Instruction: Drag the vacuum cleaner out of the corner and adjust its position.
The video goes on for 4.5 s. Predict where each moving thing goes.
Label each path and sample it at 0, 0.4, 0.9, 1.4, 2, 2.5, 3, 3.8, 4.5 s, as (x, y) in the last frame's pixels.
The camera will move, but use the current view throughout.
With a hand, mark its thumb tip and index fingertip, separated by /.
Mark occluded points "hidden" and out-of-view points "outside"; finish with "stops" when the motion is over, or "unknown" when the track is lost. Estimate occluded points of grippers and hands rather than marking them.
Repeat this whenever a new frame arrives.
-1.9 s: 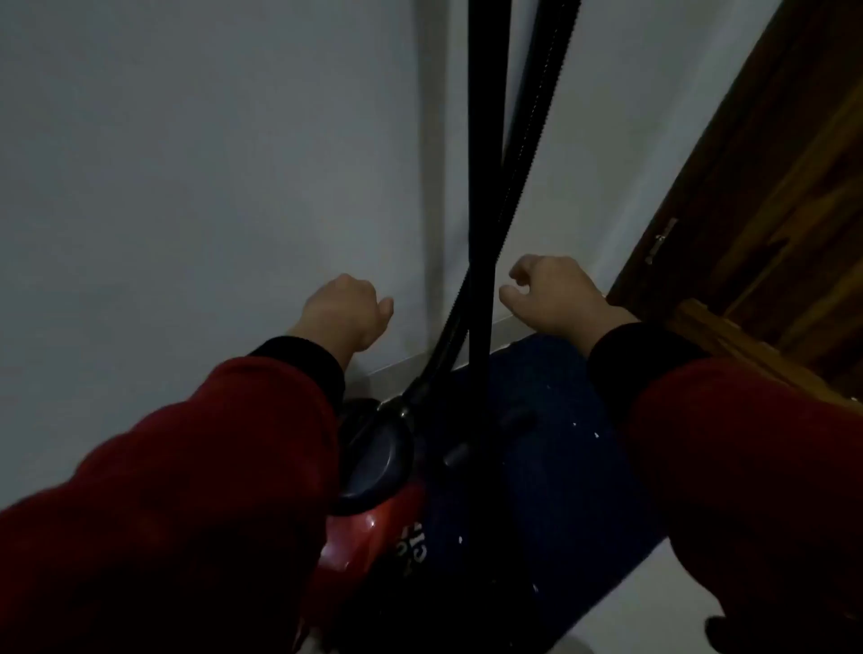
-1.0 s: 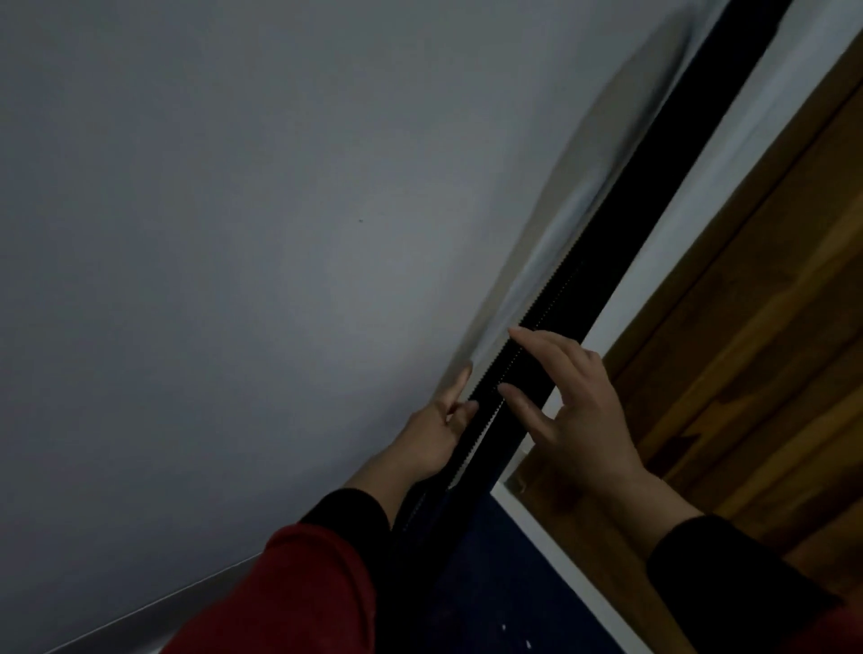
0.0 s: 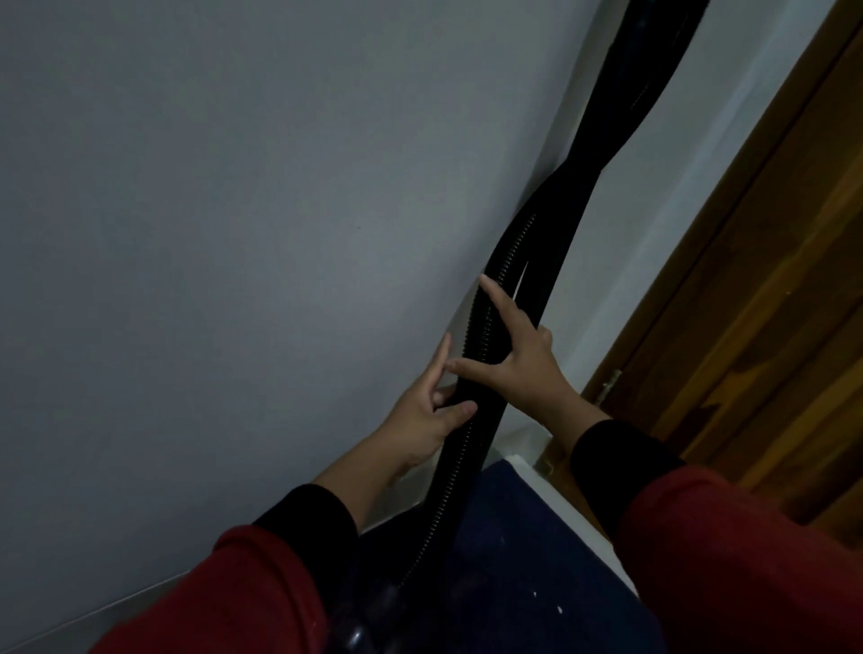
red vacuum cleaner canister: (361, 627) (361, 627) outside outside hidden hidden hidden hidden hidden
black vacuum wand with hose and floor nozzle: (523, 324) (524, 327) (505, 363) (478, 306) hidden hidden hidden hidden hidden
left hand: (478, 399)/(445, 329) (449, 450)/(407, 380) outside/(315, 618) outside/(385, 581) unknown
right hand: (447, 360)/(480, 273) (440, 393)/(449, 308) (421, 405)/(420, 321) (434, 441)/(372, 369) unknown

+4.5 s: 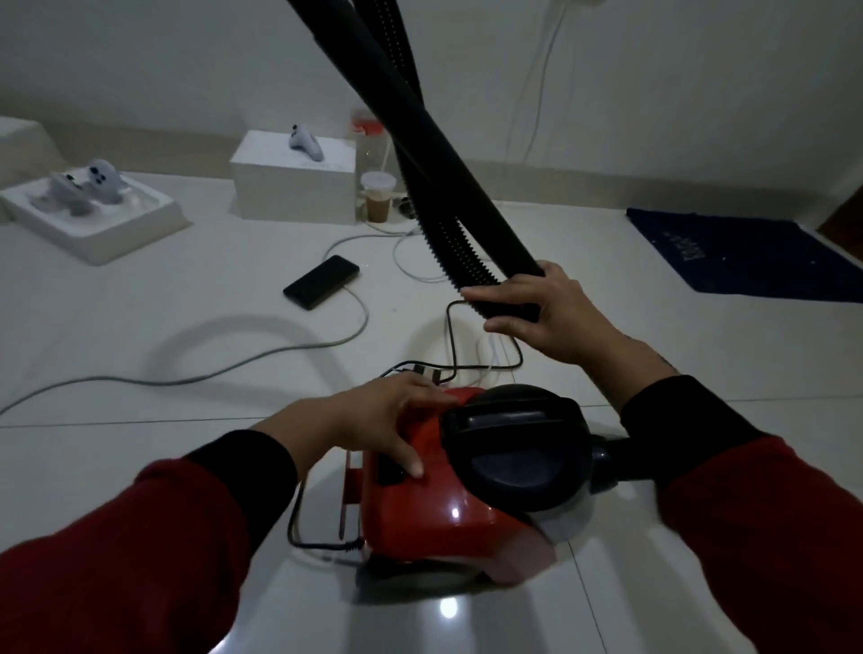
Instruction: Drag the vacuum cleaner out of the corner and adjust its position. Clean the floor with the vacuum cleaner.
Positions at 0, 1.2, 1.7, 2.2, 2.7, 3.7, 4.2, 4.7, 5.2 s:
red vacuum cleaner canister: (458, 488) (374, 498) stops
black vacuum wand with hose and floor nozzle: (499, 243) (476, 238) (634, 176) (548, 157) (244, 184) (688, 220) (852, 182) (689, 58) (806, 139)
left hand: (426, 471)/(465, 399) (434, 232)/(493, 162) (594, 115)/(617, 72) unknown
right hand: (483, 318)/(468, 265) (491, 338)/(475, 296) (702, 186)/(714, 289) (651, 242)/(698, 345) (332, 207)/(435, 328) (670, 243)/(714, 310) (791, 214)/(802, 279) (644, 106)/(672, 180) (791, 170)/(803, 230)

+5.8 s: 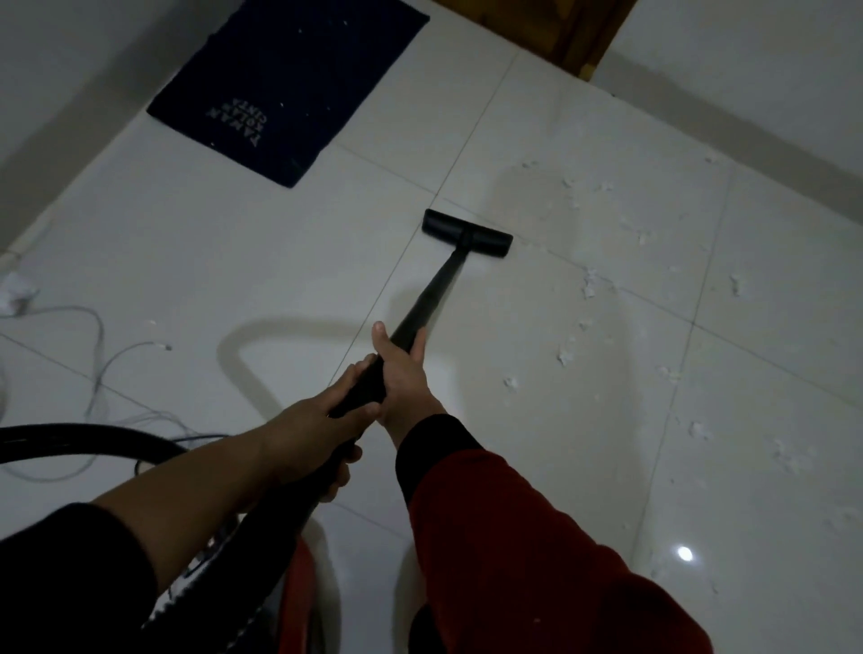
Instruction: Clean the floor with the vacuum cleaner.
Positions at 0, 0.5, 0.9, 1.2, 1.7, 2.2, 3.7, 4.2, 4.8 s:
black vacuum wand with hose and floor nozzle: (395, 351) (424, 216) (439, 117) (475, 81) (543, 28) (596, 21) (556, 124) (576, 203) (535, 292)
left hand: (383, 400)/(380, 345) (414, 234)/(412, 201) (420, 124)/(427, 109) (460, 83)/(464, 67) (541, 26)/(537, 13) (601, 9)/(594, 2) (551, 126)/(547, 113) (582, 224)/(570, 205) (535, 335)/(519, 296)
right hand: (364, 329)/(413, 322) (405, 206)/(442, 214) (421, 117)/(452, 132) (455, 85)/(484, 102) (521, 39)/(540, 53) (575, 34)/(594, 49) (540, 123)/(563, 141) (554, 203)/(574, 213) (511, 286)/(536, 287)

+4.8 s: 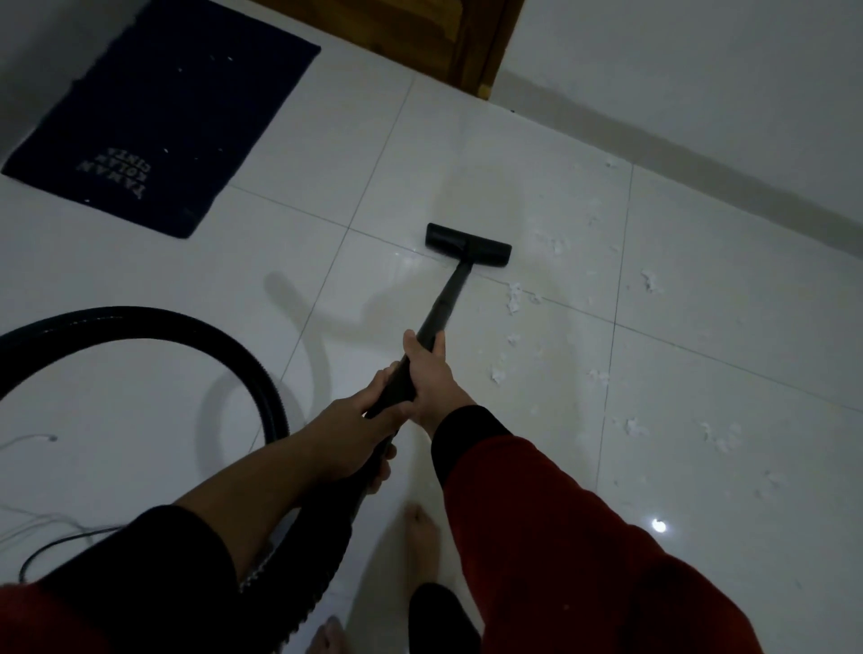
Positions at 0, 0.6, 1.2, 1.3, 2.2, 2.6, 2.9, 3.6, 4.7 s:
black vacuum wand with hose and floor nozzle: (422, 344) (423, 445) (439, 559) (430, 588) outside outside outside outside outside
left hand: (413, 402)/(400, 354) (417, 523)/(401, 459) outside/(417, 590) outside/(407, 626) outside outside outside outside unknown
right hand: (401, 338)/(433, 329) (405, 426)/(441, 408) (414, 537)/(452, 504) (406, 561)/(447, 527) outside outside outside outside outside

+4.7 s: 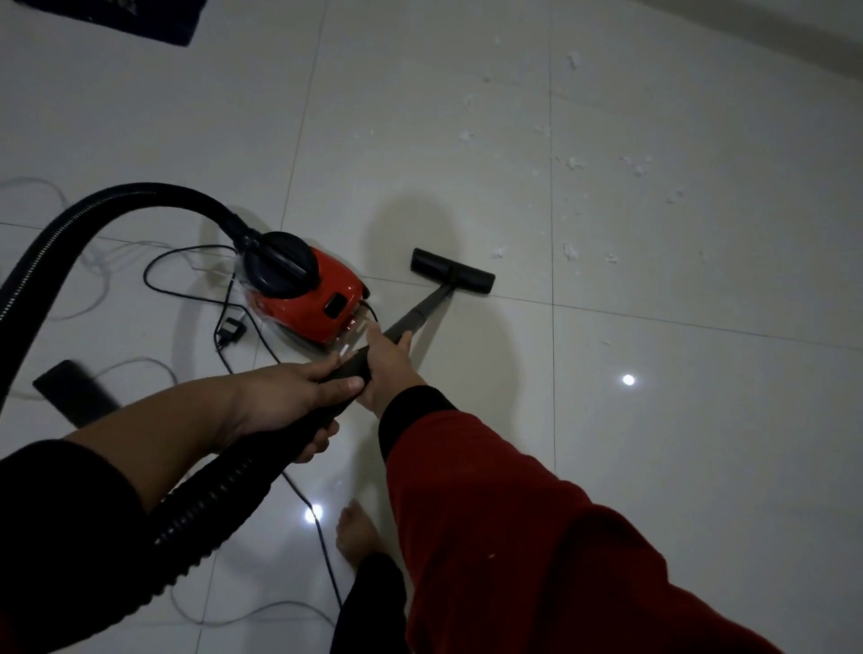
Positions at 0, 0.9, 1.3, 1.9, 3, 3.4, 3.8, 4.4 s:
black vacuum wand with hose and floor nozzle: (378, 348) (465, 233) (491, 149) (488, 46) outside outside outside outside
left hand: (366, 381)/(370, 355) (473, 258)/(454, 236) (504, 157)/(479, 149) (491, 47)/(474, 46) outside outside outside outside
right hand: (365, 323)/(405, 330) (445, 233)/(470, 232) (471, 149)/(490, 155) (471, 49)/(491, 61) outside outside outside outside

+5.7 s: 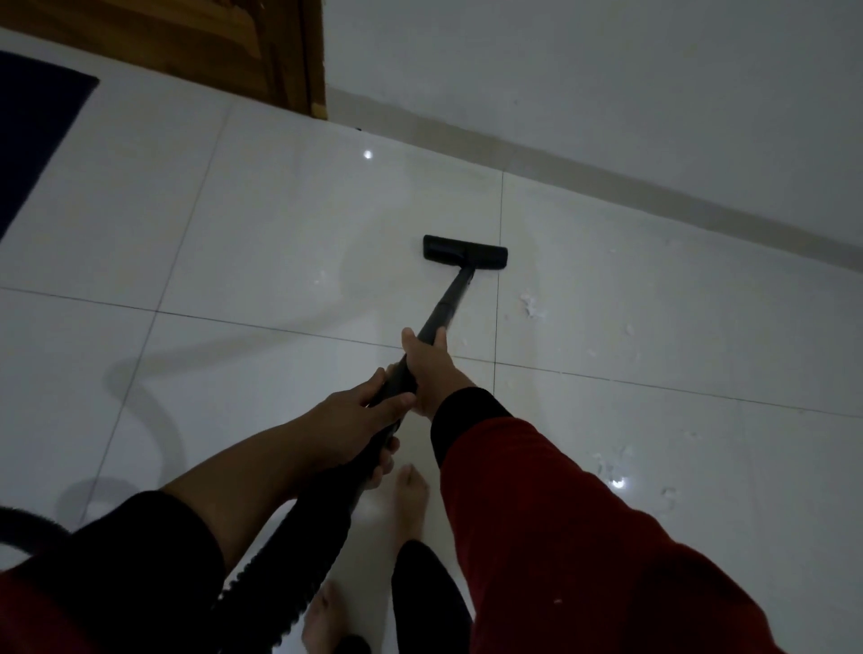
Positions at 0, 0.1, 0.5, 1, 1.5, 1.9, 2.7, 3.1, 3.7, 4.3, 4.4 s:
black vacuum wand with hose and floor nozzle: (421, 345) (419, 359) (433, 405) (449, 495) (417, 582) outside outside outside outside outside outside
left hand: (414, 393)/(406, 366) (410, 416)/(400, 381) (430, 471)/(423, 444) (450, 601)/(432, 537) outside/(396, 621) outside outside outside outside outside outside
right hand: (400, 330)/(439, 326) (399, 344)/(437, 339) (410, 387)/(450, 376) (420, 469)/(459, 444) (391, 546)/(439, 515) (371, 652)/(424, 603) outside outside outside outside outside

